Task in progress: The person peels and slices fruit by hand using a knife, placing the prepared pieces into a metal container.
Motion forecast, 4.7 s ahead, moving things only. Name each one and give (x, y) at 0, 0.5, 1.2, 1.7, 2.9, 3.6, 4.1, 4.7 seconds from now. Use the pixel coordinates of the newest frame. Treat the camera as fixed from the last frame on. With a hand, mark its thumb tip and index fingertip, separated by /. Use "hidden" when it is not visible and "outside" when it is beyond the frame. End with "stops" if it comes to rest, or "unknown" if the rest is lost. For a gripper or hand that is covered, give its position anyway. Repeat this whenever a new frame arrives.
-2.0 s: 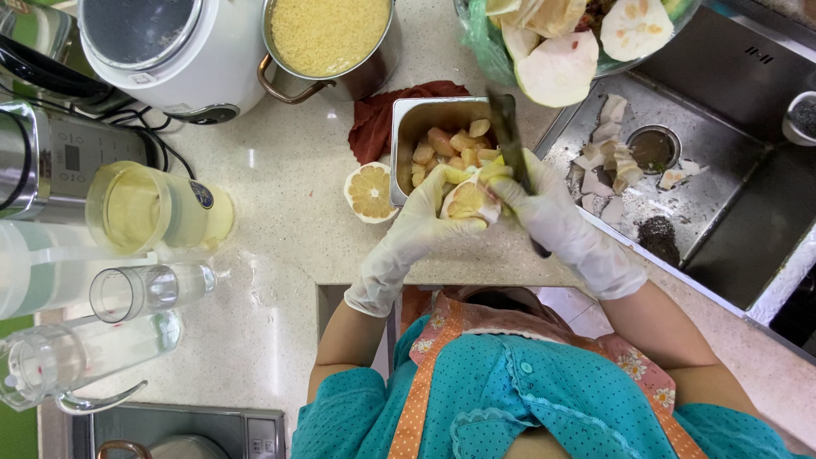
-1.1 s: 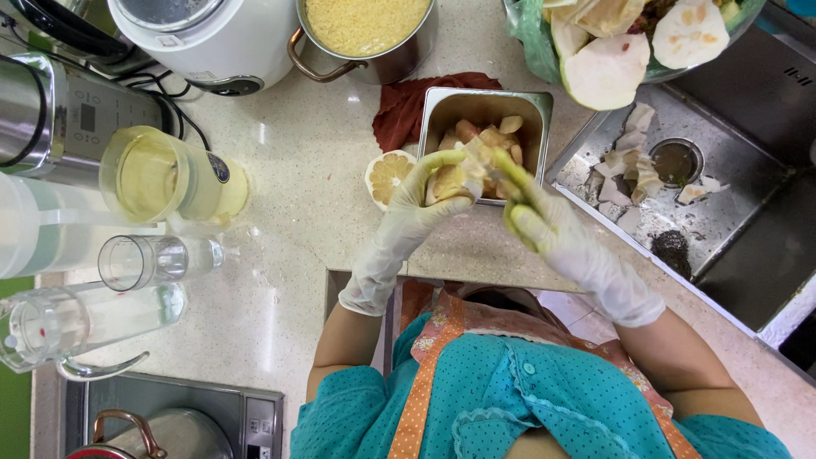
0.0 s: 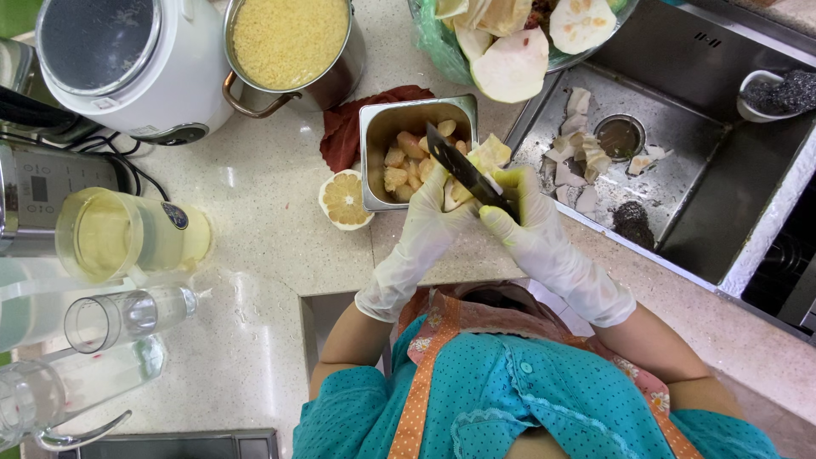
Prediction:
black kitchen knife: (491, 194) (514, 194) (516, 196) (524, 188) (493, 219) (494, 200) (495, 201) (482, 208)
partly peeled pomelo piece: (477, 176) (481, 176) (485, 172) (478, 184) (472, 172) (464, 167) (448, 172) (456, 170)
left hand: (483, 199)/(467, 155) (488, 206)/(472, 158) (487, 200)/(476, 161) (482, 208)/(482, 170) (474, 209)/(470, 152) (462, 202)/(466, 153) (455, 196)/(450, 147) (451, 199)/(455, 143)
right hand: (483, 214)/(495, 189) (526, 199)/(506, 187) (528, 201)/(502, 183) (536, 176)/(505, 172) (496, 239)/(487, 176) (504, 194)/(476, 174) (512, 199)/(472, 165) (483, 223)/(465, 171)

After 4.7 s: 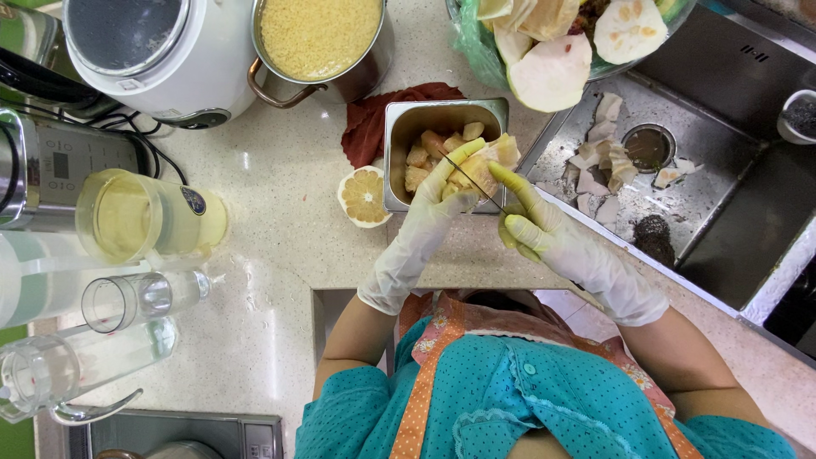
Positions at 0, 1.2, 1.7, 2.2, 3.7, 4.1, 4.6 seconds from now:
black kitchen knife: (504, 212) (506, 162) (501, 148) (527, 161) (528, 225) (505, 215) (523, 188)
partly peeled pomelo piece: (478, 171) (468, 188) (430, 175) (468, 169) (476, 195) (483, 189) (484, 182)
left hand: (471, 200)/(480, 143) (481, 215)/(476, 152) (399, 172)/(420, 152) (471, 195)/(464, 166) (467, 199)/(473, 181) (478, 191)/(479, 177) (476, 180)/(480, 172)
right hand: (504, 227)/(488, 172) (485, 178)/(477, 178) (478, 145)/(485, 121) (491, 186)/(493, 166) (540, 224)/(497, 206) (506, 233)/(496, 182) (533, 178)/(509, 173)

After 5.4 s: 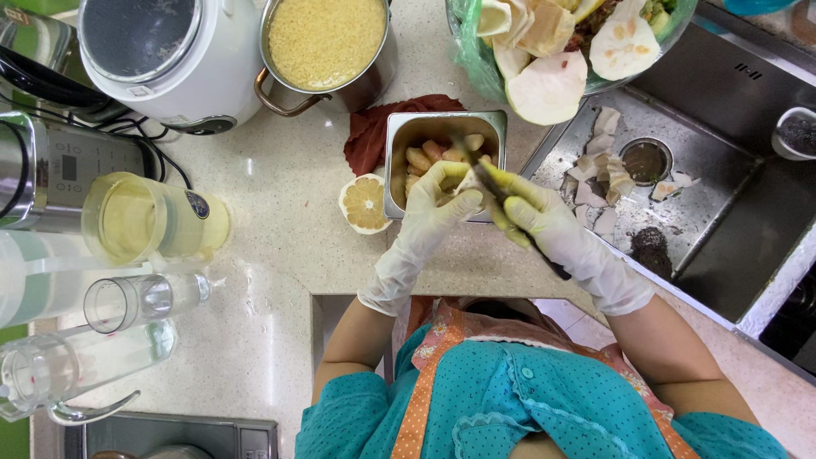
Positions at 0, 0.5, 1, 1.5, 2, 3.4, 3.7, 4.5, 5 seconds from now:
black kitchen knife: (505, 204) (499, 195) (514, 182) (493, 187) (522, 178) (519, 199) (516, 197) (524, 192) (521, 192)
partly peeled pomelo piece: (469, 186) (466, 186) (466, 184) (450, 182) (474, 183) (481, 174) (495, 167) stops
left hand: (478, 195)/(476, 173) (469, 188)/(472, 167) (459, 180)/(459, 156) (440, 173)/(442, 162) (486, 199)/(467, 183) (484, 195)/(481, 187) (497, 196)/(492, 186) (486, 184)/(489, 173) (496, 180)/(497, 168)
right hand: (507, 203)/(481, 166) (511, 190)/(477, 177) (545, 158)/(492, 168) (504, 180)/(472, 161) (493, 194)/(492, 174) (538, 185)/(513, 189) (519, 202)/(510, 183) (544, 183)/(517, 188) (532, 193)/(514, 181)

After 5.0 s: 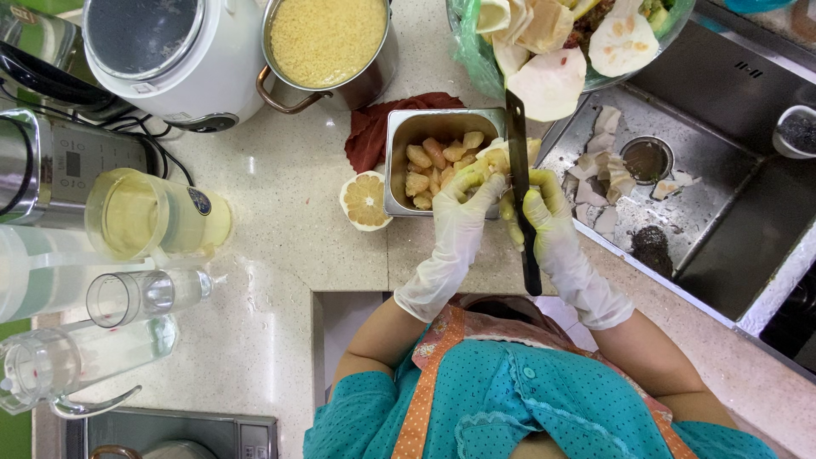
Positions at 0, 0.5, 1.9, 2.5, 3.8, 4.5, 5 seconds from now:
black kitchen knife: (522, 191) (524, 191) (500, 162) (647, 161) (497, 255) (596, 294) (588, 282)
partly peeled pomelo piece: (498, 163) (492, 165) (475, 180) (530, 182) (662, 189) stops
pomelo half with white pith: (366, 200) (366, 200) (366, 200) (366, 200) (390, 191) (569, 202) (560, 205)
left hand: (496, 179)/(498, 168) (483, 180)/(485, 170) (451, 189)/(449, 176) (493, 197)/(495, 172) (380, 194)/(367, 169) (534, 160)/(549, 160) (524, 164)/(536, 168)
right hand: (532, 192)/(514, 181) (539, 184)/(519, 184) (479, 157)/(464, 177) (619, 157)/(629, 132) (505, 271)/(485, 231) (600, 313)/(601, 257) (587, 294)/(608, 235)

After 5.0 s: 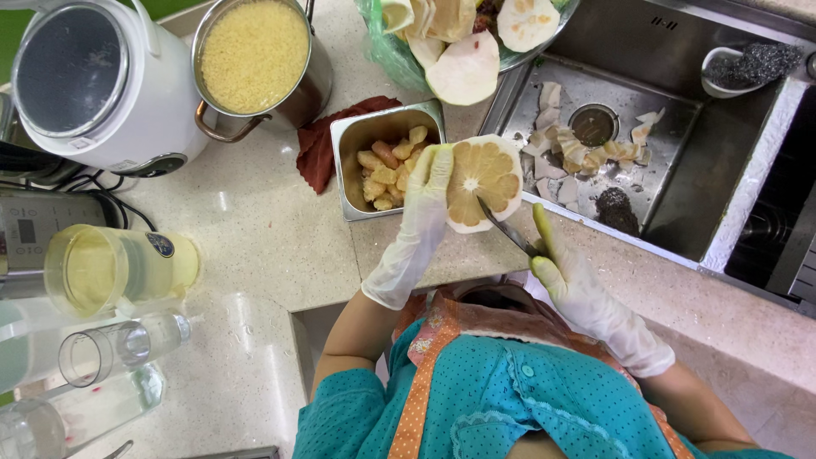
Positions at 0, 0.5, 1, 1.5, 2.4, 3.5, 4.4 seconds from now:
black kitchen knife: (529, 250) (514, 222) (517, 217) (520, 208) (514, 272) (519, 252) (532, 200)
pomelo half with white pith: (481, 182) (500, 186) (505, 190) (493, 193) (451, 247) (433, 224) (519, 198)
pomelo wedge with white pith: hidden hidden hidden (530, 169) (462, 220) stops
left hand: (444, 150)/(461, 152) (463, 155)/(478, 161) (463, 166)/(477, 172) (505, 194)/(490, 158) (465, 254)/(445, 221) (426, 219)/(433, 190) (506, 192)/(511, 155)
right hand: (529, 261)/(540, 202) (525, 237)/(527, 191) (523, 225)/(518, 189) (529, 219)/(532, 173) (517, 265)/(517, 292) (520, 259)/(512, 264) (540, 218)/(552, 162)

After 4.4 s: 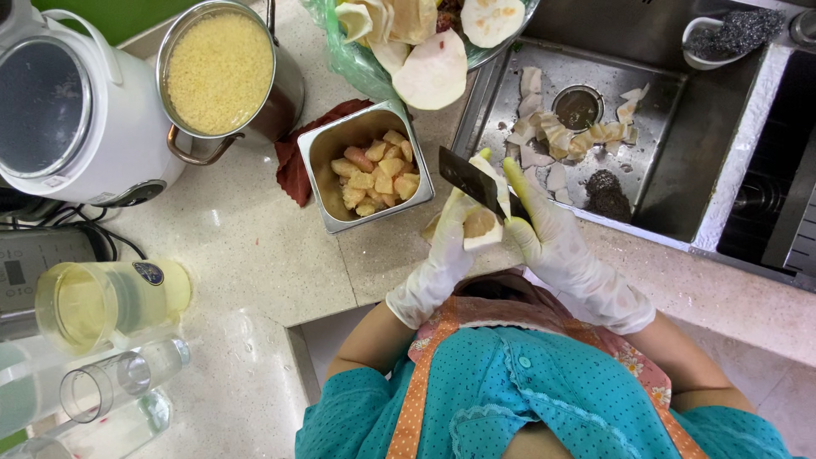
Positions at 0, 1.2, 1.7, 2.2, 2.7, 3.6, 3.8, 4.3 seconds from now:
black kitchen knife: (500, 207) (582, 166) (472, 233) (444, 226) (434, 228) (439, 223) (405, 229) (412, 191)
pomelo half with white pith: (483, 208) (452, 215) (437, 204) (423, 213) (413, 217) (384, 211) (389, 215) (401, 219)
left hand: (475, 200)/(480, 161) (460, 235)/(447, 167) (459, 229)/(423, 170) (436, 238)/(407, 172) (414, 245)/(428, 226) (401, 235)/(362, 176) (410, 241)/(373, 178) (424, 248)/(393, 184)
right hand: (509, 224)/(517, 168) (582, 135)/(575, 137) (477, 249)/(465, 199) (447, 244)/(438, 200) (437, 244)/(425, 203) (431, 218)/(415, 172) (414, 242)/(400, 193) (406, 229)/(409, 189)

